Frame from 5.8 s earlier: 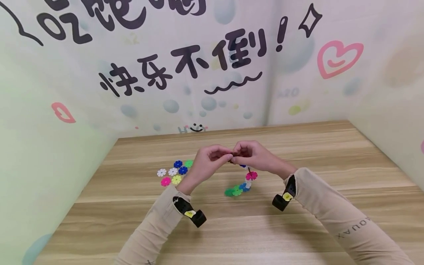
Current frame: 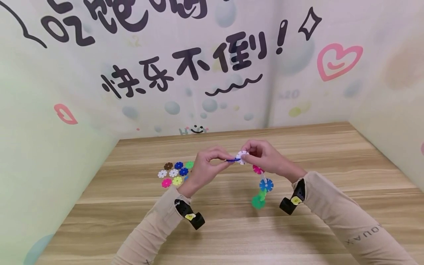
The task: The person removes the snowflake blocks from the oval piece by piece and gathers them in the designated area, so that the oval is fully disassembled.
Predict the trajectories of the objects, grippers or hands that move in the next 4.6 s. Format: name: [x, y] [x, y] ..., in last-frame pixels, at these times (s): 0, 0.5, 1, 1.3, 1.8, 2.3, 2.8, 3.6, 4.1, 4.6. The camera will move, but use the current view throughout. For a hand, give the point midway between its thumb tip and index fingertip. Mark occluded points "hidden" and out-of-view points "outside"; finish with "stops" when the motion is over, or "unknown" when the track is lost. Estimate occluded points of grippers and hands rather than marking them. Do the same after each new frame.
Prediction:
dark blue snowflake block: [233, 160] [191, 160] [172, 184] [173, 190] stops
white snowflake block: [242, 158] [261, 152] [258, 154] [257, 155] [257, 154] [243, 157] [237, 159] [229, 152] [222, 160] [193, 169]
brown snowflake block: hidden hidden hidden hidden hidden hidden hidden [238, 152] [231, 160] [254, 147]
pink snowflake block: [258, 169] [275, 165] [272, 166] [272, 167] [271, 166] [257, 168] [251, 171] [248, 150] [243, 158] [265, 147]
white snowflake block: [264, 177] [279, 175] [275, 175] [275, 176] [274, 175] [262, 176] [253, 180] hidden hidden hidden
light blue snowflake block: [266, 185] [279, 182] [276, 183] [276, 184] [275, 183] [263, 182] [254, 187] [257, 166] [253, 172] [272, 163]
green interlocked snowflake blocks: [259, 200] [271, 196] [267, 196] [266, 197] [266, 196] [255, 195] [245, 197] [260, 178] [255, 183] [270, 176]
left hand: [231, 159] [190, 161] [172, 182] [174, 187] [176, 182] [209, 165] [234, 158] [227, 152] [221, 161] unknown
right hand: [241, 155] [259, 153] [257, 153] [256, 155] [255, 154] [241, 157] [237, 159] [236, 154] [232, 163] [252, 152]

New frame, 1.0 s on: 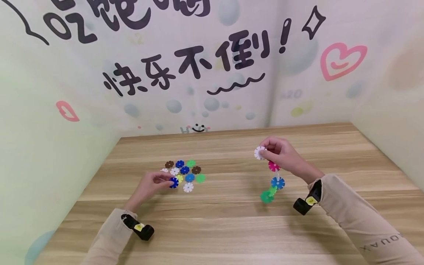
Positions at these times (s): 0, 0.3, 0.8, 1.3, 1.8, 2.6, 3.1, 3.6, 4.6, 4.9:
white snowflake block: [260, 153] [260, 154] [259, 154] [245, 157] [239, 158] [231, 151] [224, 159] [195, 168] [155, 181] [157, 182]
brown snowflake block: hidden hidden hidden hidden hidden [240, 152] [233, 160] [256, 147] [262, 150] [262, 151]
pink snowflake block: [274, 166] [274, 167] [273, 166] [259, 167] [253, 171] [250, 150] [245, 157] [267, 147] [273, 149] [273, 149]
white snowflake block: [277, 175] [277, 176] [276, 175] [264, 175] [255, 180] hidden hidden hidden hidden hidden
light blue snowflake block: [278, 183] [277, 184] [277, 182] [264, 182] [256, 186] [258, 166] [255, 171] [274, 162] [282, 166] [281, 166]
green interlocked snowflake blocks: [268, 196] [268, 196] [268, 196] [257, 195] [247, 196] [262, 178] [257, 183] [272, 176] [280, 181] [281, 181]
left hand: [173, 180] [175, 186] [177, 180] [211, 164] [236, 158] [229, 151] [223, 161] unknown
right hand: [259, 153] [258, 154] [257, 154] [243, 156] [238, 159] [238, 153] [234, 162] [254, 151] [262, 153] [262, 153]

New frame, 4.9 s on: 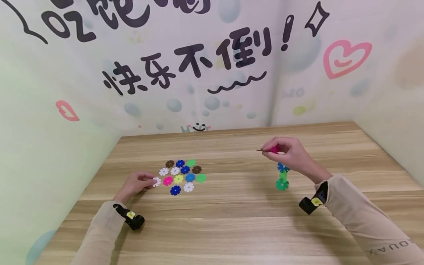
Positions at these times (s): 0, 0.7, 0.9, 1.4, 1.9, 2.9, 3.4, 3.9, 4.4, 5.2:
brown snowflake block: [263, 151] [259, 154] [253, 155] [241, 158] [234, 162] [231, 160] [195, 157] [168, 173] [161, 190] [161, 192]
pink snowflake block: [274, 149] [269, 153] [265, 153] [252, 156] [244, 158] [241, 158] [270, 144] [267, 149] [265, 152] [261, 153]
white snowflake block: hidden hidden hidden hidden hidden hidden [280, 155] [278, 158] [277, 161] [271, 163]
light blue snowflake block: [283, 167] [279, 170] [274, 170] [262, 173] [255, 174] [256, 170] [283, 158] [280, 163] [279, 165] [274, 167]
green interlocked snowflake blocks: [282, 183] [278, 186] [274, 187] [263, 189] [256, 191] [257, 185] [281, 175] [278, 178] [277, 179] [273, 180]
left hand: [155, 180] [163, 168] [179, 164] [215, 160] [230, 162] [232, 160] [196, 158] [168, 172] [163, 187] [166, 180]
right hand: [263, 154] [258, 157] [254, 157] [241, 160] [235, 163] [239, 157] [266, 144] [264, 149] [263, 151] [258, 154]

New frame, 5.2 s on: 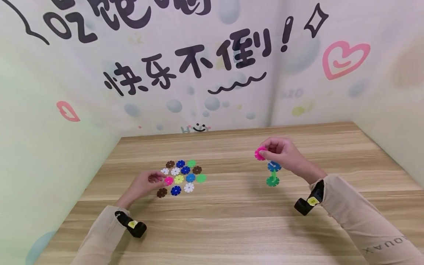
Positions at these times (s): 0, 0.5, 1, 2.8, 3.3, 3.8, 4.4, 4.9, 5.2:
pink snowflake block: [261, 153] [245, 160] [235, 164] hidden [194, 171] [200, 188] [202, 190] stops
white snowflake block: [272, 163] [255, 169] [242, 172] [260, 142] [261, 149] [261, 151] [260, 153] [257, 154] [252, 156]
light blue snowflake block: [274, 166] [259, 172] [247, 176] [269, 141] [271, 148] [270, 150] [269, 151] [266, 152] [262, 155]
green interlocked snowflake blocks: [273, 180] [258, 185] [243, 186] [275, 159] [279, 165] [279, 168] [278, 169] [275, 170] [272, 173]
left hand: [166, 180] [204, 163] [229, 163] unknown
right hand: [258, 153] [243, 160] [235, 164] [254, 147] [259, 151] [258, 153] [257, 155] [254, 156] [251, 160]

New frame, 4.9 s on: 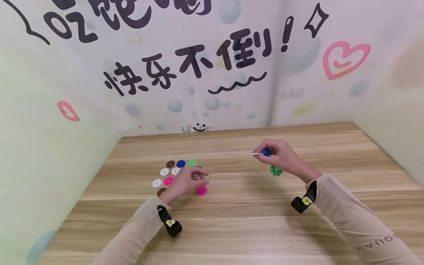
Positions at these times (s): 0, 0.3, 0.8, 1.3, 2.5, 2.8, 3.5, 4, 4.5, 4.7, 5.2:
white snowflake block: [258, 154] [253, 156] [244, 157] [243, 158] [239, 162] [206, 151] [191, 175] [190, 194] [189, 198] stops
light blue snowflake block: [266, 152] [262, 155] [254, 155] [252, 156] [248, 160] [267, 155] [266, 159] [265, 160] [265, 161] [264, 161] [251, 162]
green interlocked snowflake blocks: [276, 170] [272, 172] [264, 171] [262, 172] [261, 172] [278, 168] [276, 171] [277, 173] [277, 173] [275, 173] [262, 173]
left hand: [208, 179] [215, 171] [236, 159] [241, 159] [240, 161] [212, 153] [191, 173] [190, 192] [189, 195] [190, 189] [210, 173]
right hand: [254, 156] [251, 159] [245, 159] [243, 160] [246, 160] [264, 155] [264, 160] [264, 161] [264, 162] [263, 162] [249, 163]

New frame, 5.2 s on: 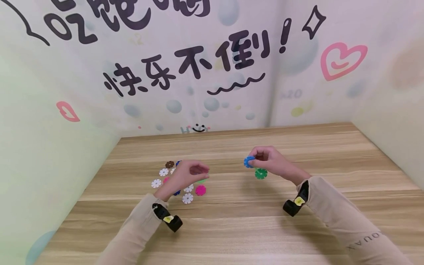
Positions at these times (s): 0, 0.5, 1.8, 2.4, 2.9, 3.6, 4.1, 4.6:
light blue snowflake block: [250, 162] [239, 166] [232, 157] [232, 160] [232, 159] [191, 157] [162, 164] [153, 165]
green interlocked snowflake blocks: [261, 173] [251, 175] [248, 157] [250, 158] [250, 159] [281, 151] [276, 155] [277, 158]
left hand: [209, 173] [231, 165] [228, 159] [232, 159] [231, 159] [193, 156] [162, 163] [152, 166]
right hand: [248, 163] [238, 167] [239, 160] [241, 162] [241, 162] [272, 154] [268, 159] [269, 162]

